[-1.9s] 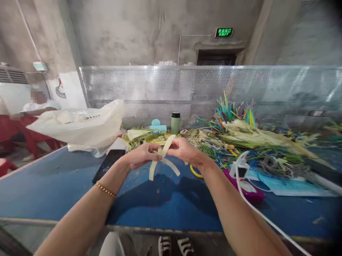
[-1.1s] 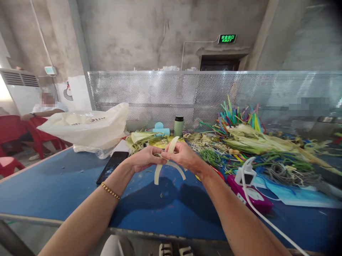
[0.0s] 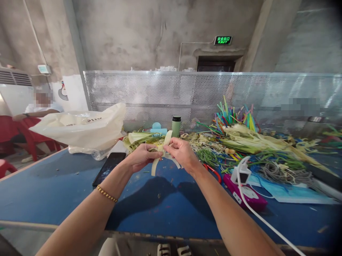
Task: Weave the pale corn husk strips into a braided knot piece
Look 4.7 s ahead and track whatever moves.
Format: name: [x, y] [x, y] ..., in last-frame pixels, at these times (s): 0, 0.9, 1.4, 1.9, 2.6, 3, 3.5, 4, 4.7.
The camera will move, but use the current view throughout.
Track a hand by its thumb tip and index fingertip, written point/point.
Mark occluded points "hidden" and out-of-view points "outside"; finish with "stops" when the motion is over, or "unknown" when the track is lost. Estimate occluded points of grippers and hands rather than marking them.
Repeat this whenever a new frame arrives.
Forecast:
left hand: [165, 154]/[163, 154] [161, 152]/[154, 153] [161, 154]/[157, 154] [161, 153]/[156, 154] [164, 153]/[159, 156] [164, 152]/[159, 156] [165, 157]/[158, 161] stops
right hand: [162, 146]/[166, 149] [167, 143]/[166, 145] [166, 148]/[164, 150] [167, 157]/[162, 150] [162, 142]/[162, 149] [164, 145]/[162, 149] [163, 149]/[162, 154] [162, 152]/[162, 154] [164, 152]/[164, 153]

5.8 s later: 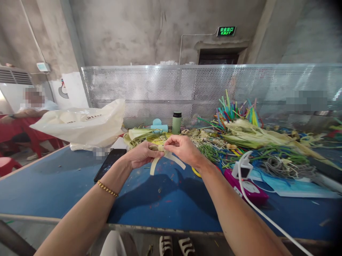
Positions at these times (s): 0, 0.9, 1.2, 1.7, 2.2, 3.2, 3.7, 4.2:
pale corn husk strips woven into a knot: [163, 151] [162, 153] [160, 157] [166, 162] [169, 160] [166, 148] [164, 148] [163, 145]
left hand: [166, 155]/[159, 157] [166, 157]/[163, 157] [165, 163]/[161, 160] [170, 172]/[168, 168] [172, 162]/[167, 163] [169, 148]/[168, 149] [166, 146]/[167, 147] [165, 144]/[164, 146]
right hand: [163, 148]/[165, 148] [164, 145]/[161, 148] [160, 152]/[160, 153] [159, 144]/[159, 147] [162, 140]/[163, 144] [164, 138]/[169, 146] [166, 141]/[165, 142] [168, 139]/[168, 139]

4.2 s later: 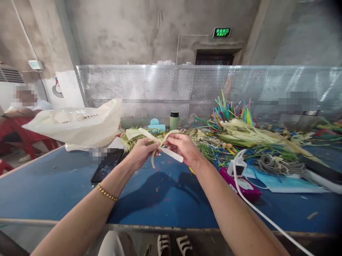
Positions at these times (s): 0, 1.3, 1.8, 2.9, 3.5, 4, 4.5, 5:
left hand: [162, 143]/[162, 145] [165, 149]/[163, 153] [161, 141]/[156, 147] [160, 138]/[157, 149] [158, 137]/[156, 142] [160, 138]/[156, 148] [163, 141]/[160, 151] [167, 149]/[163, 153]
right hand: [165, 138]/[165, 138] [163, 136]/[165, 141] [158, 146]/[161, 151] [161, 141]/[164, 145] stops

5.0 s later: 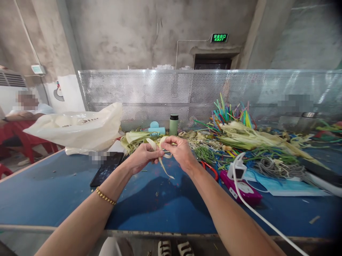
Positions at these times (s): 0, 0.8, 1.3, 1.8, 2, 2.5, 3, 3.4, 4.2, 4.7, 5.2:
pale corn husk strips woven into a knot: [160, 149] [161, 156] [162, 152] [162, 153] [163, 156] [161, 154] [159, 155] [158, 155] [159, 146] stops
left hand: [166, 153]/[162, 157] [169, 164]/[167, 164] [164, 152]/[164, 152] [165, 154]/[163, 157] [167, 159]/[164, 161] [164, 153]/[160, 155] [162, 150]/[157, 154] [161, 151]/[156, 154] [158, 146]/[155, 147] [159, 145]/[156, 145] [158, 145]/[156, 144]
right hand: [161, 144]/[163, 146] [157, 151]/[159, 153] [158, 147]/[162, 148] [158, 145]/[162, 151] [157, 147]/[162, 152] [162, 140]/[161, 151] [160, 154]/[162, 157] [161, 154]/[162, 155] [169, 139]/[169, 137] [158, 148]/[161, 152] [156, 147]/[161, 152]

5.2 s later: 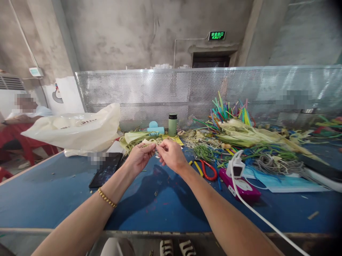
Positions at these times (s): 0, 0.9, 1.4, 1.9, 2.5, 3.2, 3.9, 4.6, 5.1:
pale corn husk strips woven into a knot: [156, 144] [157, 145] [156, 145] [155, 145] [163, 151] [164, 173] [162, 180] [162, 177] [161, 175]
left hand: [157, 145]/[154, 143] [159, 146]/[156, 146] [158, 145]/[155, 146] [157, 144]/[155, 145] [165, 154]/[163, 156] [168, 175]/[166, 174] [166, 177]/[163, 178] [168, 179]/[166, 181] [165, 179]/[162, 180]
right hand: [154, 147]/[160, 152] [159, 145]/[159, 147] [158, 147]/[158, 149] [157, 146]/[158, 148] [163, 146]/[167, 151] [165, 162]/[168, 169] [162, 170]/[165, 174] [164, 166]/[166, 171] [174, 157]/[172, 166]

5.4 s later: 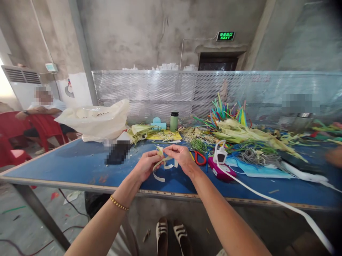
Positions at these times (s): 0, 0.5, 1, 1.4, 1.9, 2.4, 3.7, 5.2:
left hand: [166, 156]/[163, 159] [163, 155]/[161, 159] [166, 156]/[160, 149] [168, 156]/[165, 152] [166, 155]/[164, 156] [167, 156]/[165, 156] [167, 158]/[168, 158] [163, 152]/[162, 152]

